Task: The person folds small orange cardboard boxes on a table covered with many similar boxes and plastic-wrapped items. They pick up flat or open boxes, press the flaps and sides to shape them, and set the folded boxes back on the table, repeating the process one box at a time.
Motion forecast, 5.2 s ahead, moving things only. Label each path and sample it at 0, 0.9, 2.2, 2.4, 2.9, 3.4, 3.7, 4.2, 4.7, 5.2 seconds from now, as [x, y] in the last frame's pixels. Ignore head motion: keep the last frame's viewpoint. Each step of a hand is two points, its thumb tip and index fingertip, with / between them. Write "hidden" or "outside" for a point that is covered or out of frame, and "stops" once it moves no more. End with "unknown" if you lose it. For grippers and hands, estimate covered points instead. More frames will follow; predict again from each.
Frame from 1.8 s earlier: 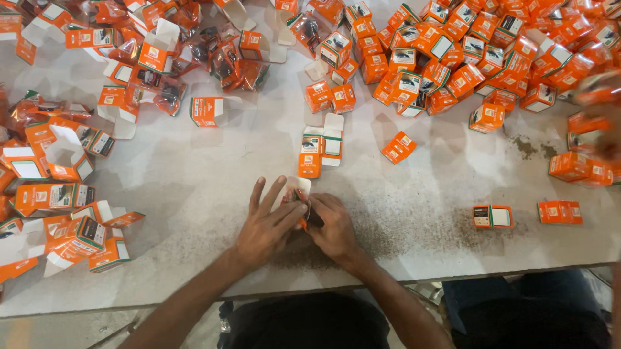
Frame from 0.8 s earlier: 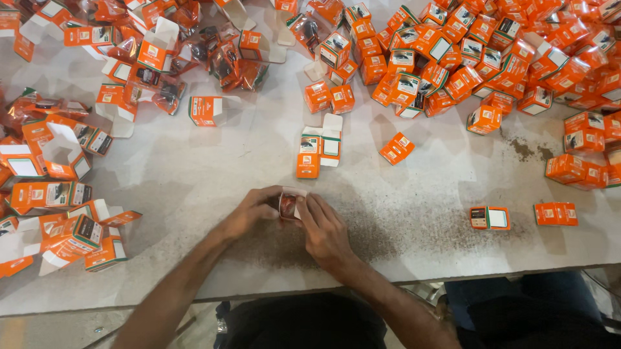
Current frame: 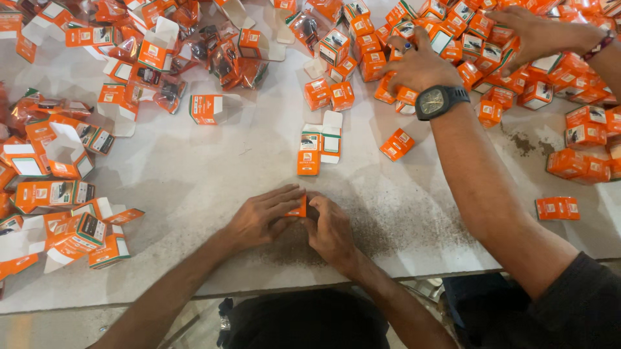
small orange cardboard box: [297, 207] [388, 110] [388, 110] [388, 110] hidden hidden hidden hidden hidden hidden
small orange cardboard box: [206, 109] [247, 122] [294, 199] [294, 193] [291, 195] [292, 198] [295, 201] [296, 202] [423, 143] [423, 143]
small orange cardboard box: hidden hidden [237, 152] [237, 152] [237, 152] [237, 152] [237, 152] [237, 152] [283, 171] [310, 208]
left hand: [291, 222]/[298, 204] [261, 132]/[248, 106] [287, 216]/[292, 196] [284, 203]/[288, 192] [291, 190]/[294, 186] [287, 191]/[289, 179] [287, 217]/[292, 199] [282, 227]/[287, 210] [268, 195]/[282, 180] [299, 157]/[301, 142]
right hand: [304, 219]/[313, 201] [298, 189]/[326, 149] [298, 215]/[300, 186] [293, 213]/[301, 184] [301, 212]/[296, 189] [307, 215]/[298, 196] [300, 216]/[308, 193] [299, 220]/[300, 188] [314, 214]/[331, 171] [312, 231]/[324, 195]

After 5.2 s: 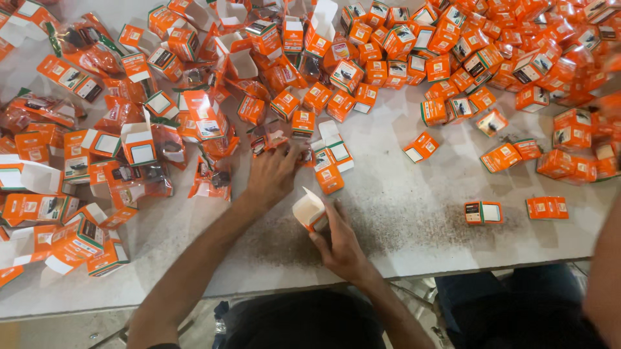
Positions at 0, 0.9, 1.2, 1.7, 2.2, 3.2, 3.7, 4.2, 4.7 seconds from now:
small orange cardboard box: [311, 211] [315, 221] [312, 217] [307, 220] [309, 223] [310, 223] [306, 223] hidden hidden
small orange cardboard box: [204, 116] [204, 116] [204, 116] [204, 116] [204, 116] [204, 116] [204, 116] [287, 177] [298, 226]
orange plastic-wrapped item: [297, 154] [314, 226] [309, 214] [305, 222] [306, 227] hidden hidden hidden hidden
left hand: [300, 161]/[302, 147] [306, 230]/[316, 209] [306, 217]/[293, 193] [306, 217]/[298, 213] [299, 212]/[308, 217] [301, 237]/[304, 229] [290, 242]/[290, 233] [278, 187]/[274, 145] [271, 157]/[271, 141]
right hand: [314, 234]/[325, 198] [323, 236]/[328, 209] [320, 235]/[330, 207] [313, 238]/[323, 212] [320, 241]/[314, 214] [309, 236]/[321, 214] [316, 232]/[317, 203] [305, 231]/[325, 190] [296, 244]/[308, 211]

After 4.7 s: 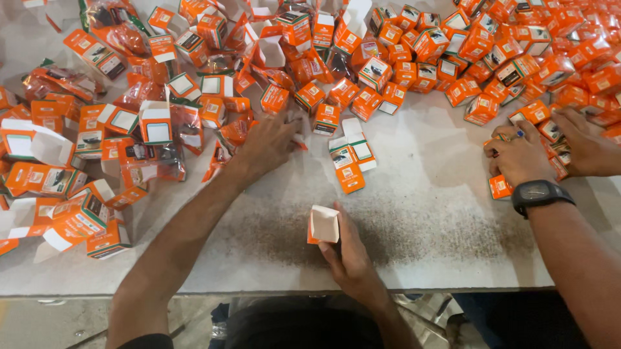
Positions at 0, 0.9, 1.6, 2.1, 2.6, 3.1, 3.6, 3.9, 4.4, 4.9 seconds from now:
small orange cardboard box: [323, 225] [331, 226] [331, 230] [333, 239] [331, 243] [399, 190] [457, 193] stops
small orange cardboard box: [156, 123] [156, 123] [156, 123] [156, 123] [156, 123] [157, 123] [334, 219] [323, 237] [319, 236] [320, 233]
orange plastic-wrapped item: [294, 136] [327, 233] [323, 233] hidden hidden hidden hidden hidden hidden hidden
orange plastic-wrapped item: [218, 161] [218, 161] [218, 161] [218, 161] [218, 161] [218, 161] [218, 161] [221, 159] [289, 234] [318, 235]
left hand: [299, 146]/[301, 126] [326, 245]/[328, 229] [315, 237]/[326, 224] [316, 249]/[332, 233] [317, 255]/[319, 244] [204, 150]/[180, 126] [301, 253]/[315, 210] [229, 181]/[240, 163] [288, 247]/[289, 255] [320, 259]/[319, 240]
right hand: [322, 245]/[339, 207] [327, 248]/[338, 222] [330, 248]/[334, 224] [329, 250]/[338, 234] [328, 247]/[349, 224] [362, 221]/[405, 193] [305, 246]/[322, 207] [315, 256]/[330, 225] [315, 253]/[328, 226] [321, 255]/[330, 226]

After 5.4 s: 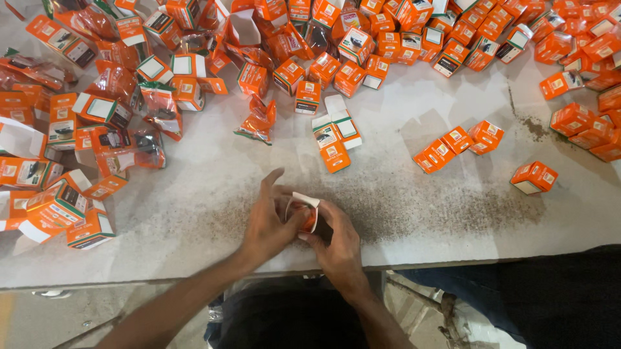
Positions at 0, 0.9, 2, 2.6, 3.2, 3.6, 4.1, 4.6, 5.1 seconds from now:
small orange cardboard box: [303, 213] [305, 218] [413, 146] stops
small orange cardboard box: [244, 32] [244, 32] [244, 24] [287, 16] [315, 197] [303, 213] [309, 212] [303, 214] [303, 213]
orange plastic-wrapped item: [256, 120] [256, 120] [256, 120] [256, 120] [260, 123] [267, 193] [306, 210] [300, 214] [298, 214]
left hand: [302, 211]/[282, 176] [293, 225]/[307, 209] [253, 57]/[229, 13] [273, 51]/[286, 21] [263, 139]/[267, 117] [261, 207]/[255, 206] [297, 235]/[309, 209] [305, 215]/[292, 186] [290, 214]/[306, 204]
right hand: [302, 235]/[320, 205] [305, 231]/[317, 210] [350, 196]/[396, 169] [339, 189]/[376, 159] [306, 209]/[329, 178] [302, 229]/[311, 197] [299, 234]/[312, 202] [300, 235]/[318, 199] [306, 231]/[309, 206]

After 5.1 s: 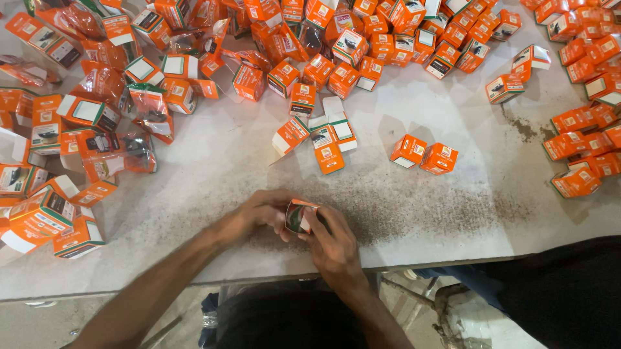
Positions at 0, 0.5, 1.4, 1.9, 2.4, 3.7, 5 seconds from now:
small orange cardboard box: [301, 217] [304, 219] [354, 183] [407, 158] stops
small orange cardboard box: [290, 136] [290, 136] [290, 136] [311, 199] [289, 208] [291, 205] [298, 211]
orange plastic-wrapped item: [137, 152] [137, 152] [137, 152] [137, 152] [207, 155] [289, 207] hidden
left hand: [288, 219]/[304, 208] [296, 230]/[311, 211] [292, 194]/[292, 165] [257, 184]/[260, 181] [202, 171]/[206, 146] [289, 211]/[293, 200] [286, 226]/[293, 211]
right hand: [304, 235]/[307, 210] [305, 232]/[315, 215] [336, 205]/[369, 180] [314, 212]/[321, 177] [288, 226]/[304, 194] [293, 228]/[310, 196] [298, 223]/[314, 202]

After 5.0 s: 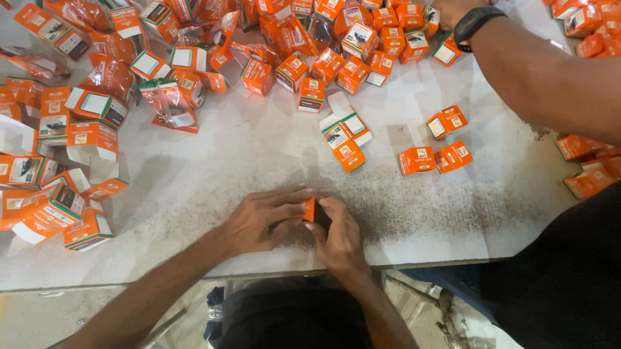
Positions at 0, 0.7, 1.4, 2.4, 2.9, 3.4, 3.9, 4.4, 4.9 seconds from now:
small orange cardboard box: [309, 209] [395, 146] [405, 146] stops
small orange cardboard box: [53, 208] [42, 199] [309, 182] [312, 205] [313, 209] [305, 205] [305, 205] [303, 206] [308, 215]
orange plastic-wrapped item: [171, 105] [171, 105] [159, 103] [310, 207] [314, 211] [304, 206] hidden hidden hidden
left hand: [297, 224]/[304, 210] [109, 224]/[41, 224] [212, 135]/[189, 98] [302, 227]/[308, 221] [309, 221]/[315, 199] [304, 215]/[296, 201] [299, 197]/[306, 201] [299, 198]/[304, 196] [302, 232]/[308, 212]
right hand: [308, 221]/[325, 201] [330, 194]/[369, 165] [304, 205]/[324, 169] [314, 223]/[315, 197] [305, 228]/[318, 198] [305, 226]/[321, 197] [307, 222]/[309, 198] [308, 223]/[311, 201] [312, 223]/[329, 208]

